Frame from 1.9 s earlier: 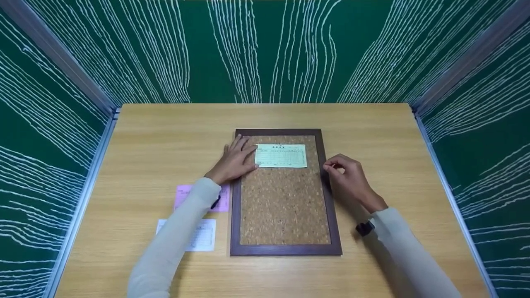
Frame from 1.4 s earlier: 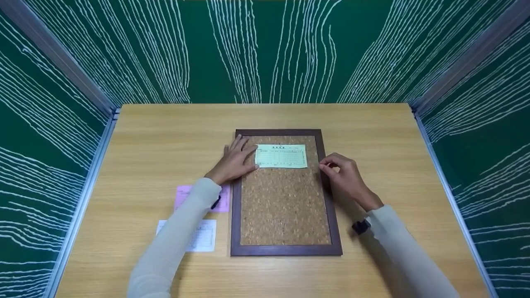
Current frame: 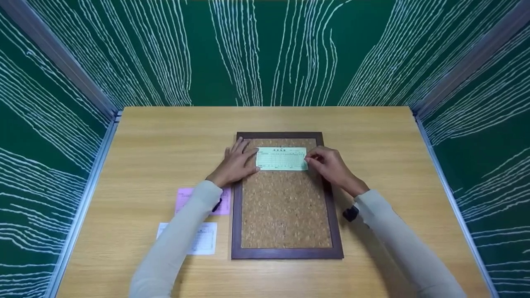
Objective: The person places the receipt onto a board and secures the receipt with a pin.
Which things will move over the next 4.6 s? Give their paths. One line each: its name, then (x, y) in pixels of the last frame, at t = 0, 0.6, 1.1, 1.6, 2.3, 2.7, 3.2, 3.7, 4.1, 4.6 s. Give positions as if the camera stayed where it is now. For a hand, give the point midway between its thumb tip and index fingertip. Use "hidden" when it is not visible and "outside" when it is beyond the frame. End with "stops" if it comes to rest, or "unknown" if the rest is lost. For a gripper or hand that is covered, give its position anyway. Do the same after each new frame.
red push pin: (306, 159) (301, 157) (298, 155) (293, 154) (288, 154) (286, 153) (283, 151) stops
right hand: (316, 157) (311, 155) (307, 153) (303, 152) (298, 152) (296, 150) (294, 148) stops

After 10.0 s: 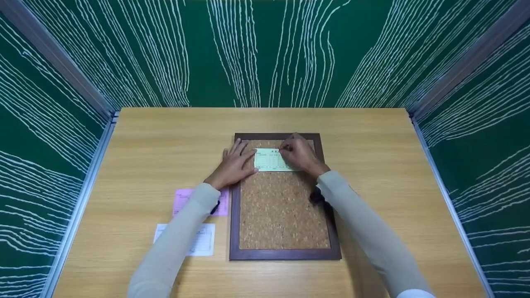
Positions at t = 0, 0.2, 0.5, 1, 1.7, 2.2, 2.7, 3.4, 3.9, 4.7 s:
right hand: (291, 150) (291, 150) (291, 150) (297, 149) (299, 150) (306, 152) (318, 158) (321, 162) (326, 162) (328, 166)

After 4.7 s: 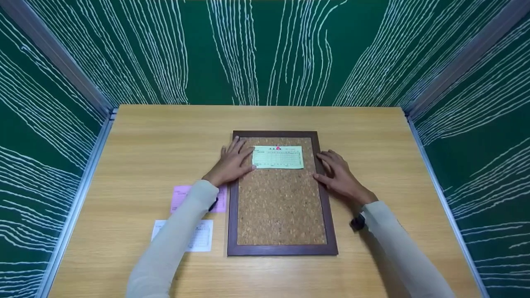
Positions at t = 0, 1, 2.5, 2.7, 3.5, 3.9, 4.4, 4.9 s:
left hand: (266, 155) (266, 155) (254, 154) (250, 155) (235, 163) (232, 166) (225, 168) (219, 171)

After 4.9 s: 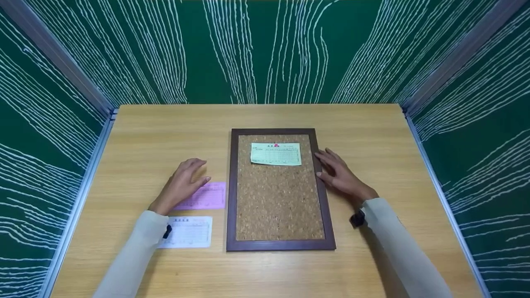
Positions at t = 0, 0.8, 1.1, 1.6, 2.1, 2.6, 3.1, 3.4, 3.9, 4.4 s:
left hand: (218, 168) (205, 174) (200, 177) (195, 181) (191, 183) (187, 184) stops

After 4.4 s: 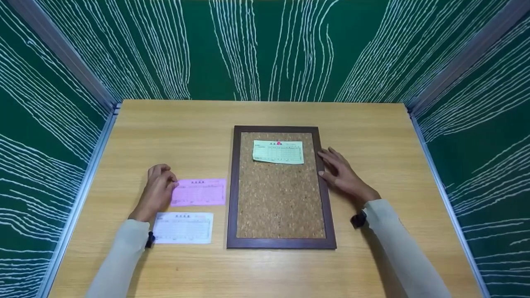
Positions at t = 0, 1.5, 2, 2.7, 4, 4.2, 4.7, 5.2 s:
pink receipt: (199, 192) (198, 186) (200, 181) (202, 175) (209, 170) (210, 170) (212, 169) (217, 169)
left hand: (187, 180) (185, 169) (186, 166) (187, 162) (192, 159) (193, 158) (195, 158) (200, 157)
right hand: (329, 160) (329, 159) (329, 160) (329, 160) (328, 161) (327, 162) (323, 164) (315, 168)

